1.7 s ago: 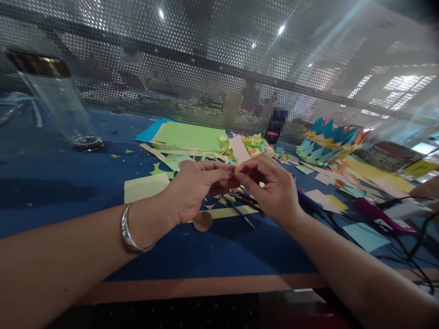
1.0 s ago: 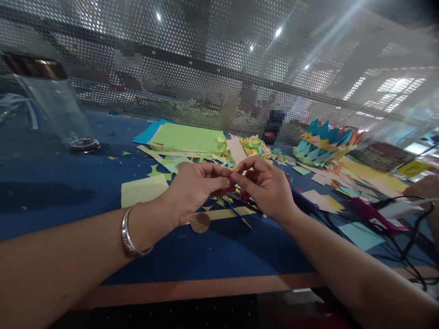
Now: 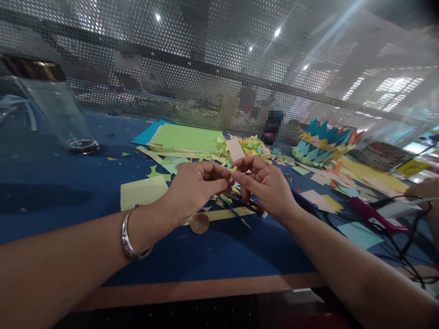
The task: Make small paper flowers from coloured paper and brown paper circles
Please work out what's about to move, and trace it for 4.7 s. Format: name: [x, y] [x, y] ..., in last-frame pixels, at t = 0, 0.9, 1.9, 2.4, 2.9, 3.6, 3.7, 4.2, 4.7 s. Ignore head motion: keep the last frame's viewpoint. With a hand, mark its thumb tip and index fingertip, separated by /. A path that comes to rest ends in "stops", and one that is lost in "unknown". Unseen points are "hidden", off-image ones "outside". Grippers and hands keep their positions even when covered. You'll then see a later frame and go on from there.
small yellow paper strip: [233, 171] [233, 174] [206, 145] [213, 158] [221, 179] [218, 190] [219, 190] [217, 196] [218, 190]
thin blue quilling tool: [237, 214] [237, 214] [235, 183] [234, 169] [229, 178] [232, 188] stops
left hand: [232, 184]/[235, 180] [235, 187]/[233, 179] [212, 151]/[210, 150] [220, 165]/[216, 164] [228, 182]/[226, 183] [229, 175]/[224, 188] [227, 178]/[224, 189] [222, 187]/[218, 200] [225, 186]/[223, 190]
right hand: [232, 176]/[235, 169] [234, 176]/[238, 179] [242, 212]/[244, 212] [250, 187]/[252, 188] [247, 193]/[248, 193] [246, 197]/[244, 199] [246, 197]/[244, 199] [247, 199]/[246, 202] [243, 196]/[244, 198]

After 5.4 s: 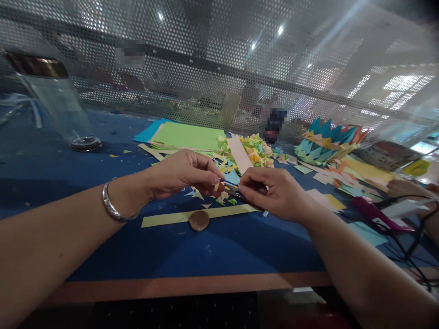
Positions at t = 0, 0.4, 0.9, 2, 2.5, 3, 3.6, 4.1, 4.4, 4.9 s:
small yellow paper strip: [217, 186] [216, 188] [218, 186] [218, 180] [217, 171] [207, 156] [226, 177] [230, 182] [228, 177] [227, 178]
thin blue quilling tool: [233, 186] [231, 186] [232, 186] [230, 185] [231, 179] [225, 188] [242, 217] stops
left hand: [224, 181]/[223, 184] [226, 180]/[222, 189] [225, 182]/[230, 178] [220, 189]/[227, 177] [222, 178]/[222, 167] [211, 156]/[207, 149] [230, 184]/[232, 165] [232, 190]/[229, 168] [232, 186]/[228, 169] [231, 186]/[229, 169]
right hand: [241, 190]/[244, 195] [240, 191]/[244, 196] [238, 194]/[242, 196] [235, 189]/[241, 193] [237, 184]/[242, 192] [232, 195]/[244, 202] [230, 181]/[228, 177] stops

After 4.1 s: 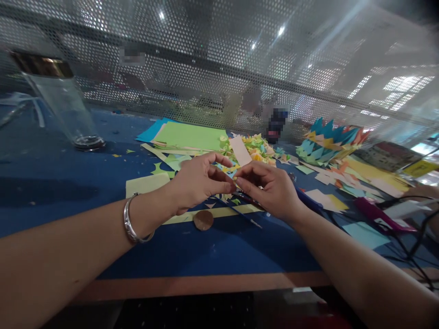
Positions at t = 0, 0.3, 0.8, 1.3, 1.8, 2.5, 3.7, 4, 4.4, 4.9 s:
small yellow paper strip: [235, 182] [233, 177] [232, 178] [233, 180] [233, 182] [231, 186] [239, 169] [237, 170] [242, 164] hidden
pale green paper scrap: hidden hidden hidden hidden hidden hidden hidden [241, 161] [244, 156] [242, 151]
left hand: [237, 190]/[234, 168] [237, 185]/[233, 168] [236, 185]/[234, 168] [236, 189]/[236, 171] [233, 188]/[235, 172] [207, 172]/[206, 169] [222, 170]/[227, 175] stops
right hand: [236, 181]/[236, 181] [236, 180]/[235, 180] [235, 181]/[234, 180] [237, 183]/[235, 183] [236, 185]/[236, 185] [233, 190]/[233, 192] [241, 170]/[242, 175] [237, 172]/[239, 176] [244, 161]/[244, 175] [251, 154]/[243, 170]

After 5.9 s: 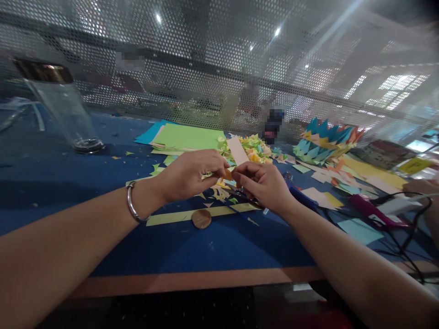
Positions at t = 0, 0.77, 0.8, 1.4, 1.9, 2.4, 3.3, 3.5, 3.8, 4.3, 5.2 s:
orange paper petal piece: [228, 174] [228, 176] [229, 176] [229, 180] [229, 177] [229, 179] [230, 182] [231, 182] [231, 180] [229, 178] [221, 193]
left hand: [220, 176]/[224, 181] [221, 178]/[225, 183] [221, 178]/[225, 183] [222, 180]/[229, 181] [230, 180]/[231, 173] [226, 182]/[232, 175] [225, 183]/[233, 180] [227, 185]/[235, 176] [227, 181]/[231, 174] [226, 177]/[227, 175] [225, 183]/[221, 188]
right hand: [233, 175]/[233, 180] [232, 176]/[235, 183] [232, 176]/[235, 183] [232, 179]/[234, 186] [232, 177]/[234, 184] [234, 178]/[235, 186] [234, 186]/[232, 186] [235, 186]/[235, 186] [234, 185]/[232, 182] [233, 184]/[231, 181] [228, 195]/[222, 186]

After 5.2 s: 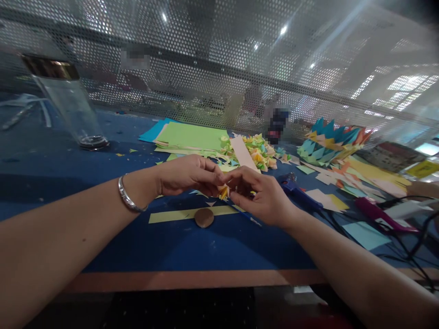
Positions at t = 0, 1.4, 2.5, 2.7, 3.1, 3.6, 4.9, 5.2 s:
orange paper petal piece: [224, 191] [230, 184] [232, 180] stops
left hand: [228, 181]/[224, 186] [230, 181]/[231, 169] [228, 186]/[231, 182] [226, 186]/[229, 182] [224, 185]/[226, 183] [223, 183]/[224, 184] [224, 179]/[221, 183] [225, 178]/[220, 183]
right hand: [231, 194]/[225, 184] [232, 187]/[233, 182] [233, 186]/[234, 183] [233, 188]/[234, 184] [231, 187]/[231, 184] [231, 187]/[231, 183] [232, 180]/[229, 181] [232, 178]/[229, 182]

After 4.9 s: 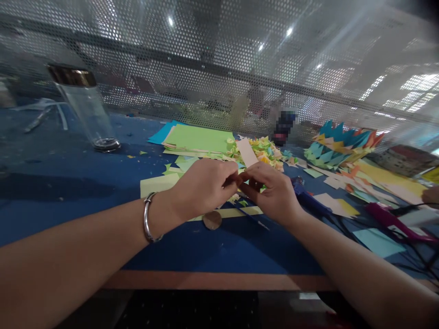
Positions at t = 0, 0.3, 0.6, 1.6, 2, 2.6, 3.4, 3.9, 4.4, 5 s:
orange paper petal piece: [239, 181] [240, 182] [240, 180] [239, 187] [231, 167] [231, 169] [237, 177] [237, 179] [237, 179] [239, 171]
blue hot glue gun: [311, 202] [311, 202] [311, 202] [311, 202] [307, 190] [325, 183] [308, 181] [303, 186] [303, 187] [323, 172]
left hand: [235, 182]/[231, 186] [235, 181]/[230, 186] [235, 181]/[231, 186] [233, 189]/[230, 190] [229, 166]/[224, 168] [233, 170]/[228, 169] [237, 175]/[233, 172] [237, 176]/[234, 174] [236, 177]/[234, 175] [240, 173]/[234, 173]
right hand: [242, 182]/[239, 183] [242, 181]/[239, 184] [241, 181]/[239, 183] [247, 186]/[243, 188] [304, 193]/[305, 188] [325, 180]/[317, 184] [293, 196]/[290, 215] [286, 199]/[298, 226] [286, 201]/[299, 227] [309, 181]/[303, 198]

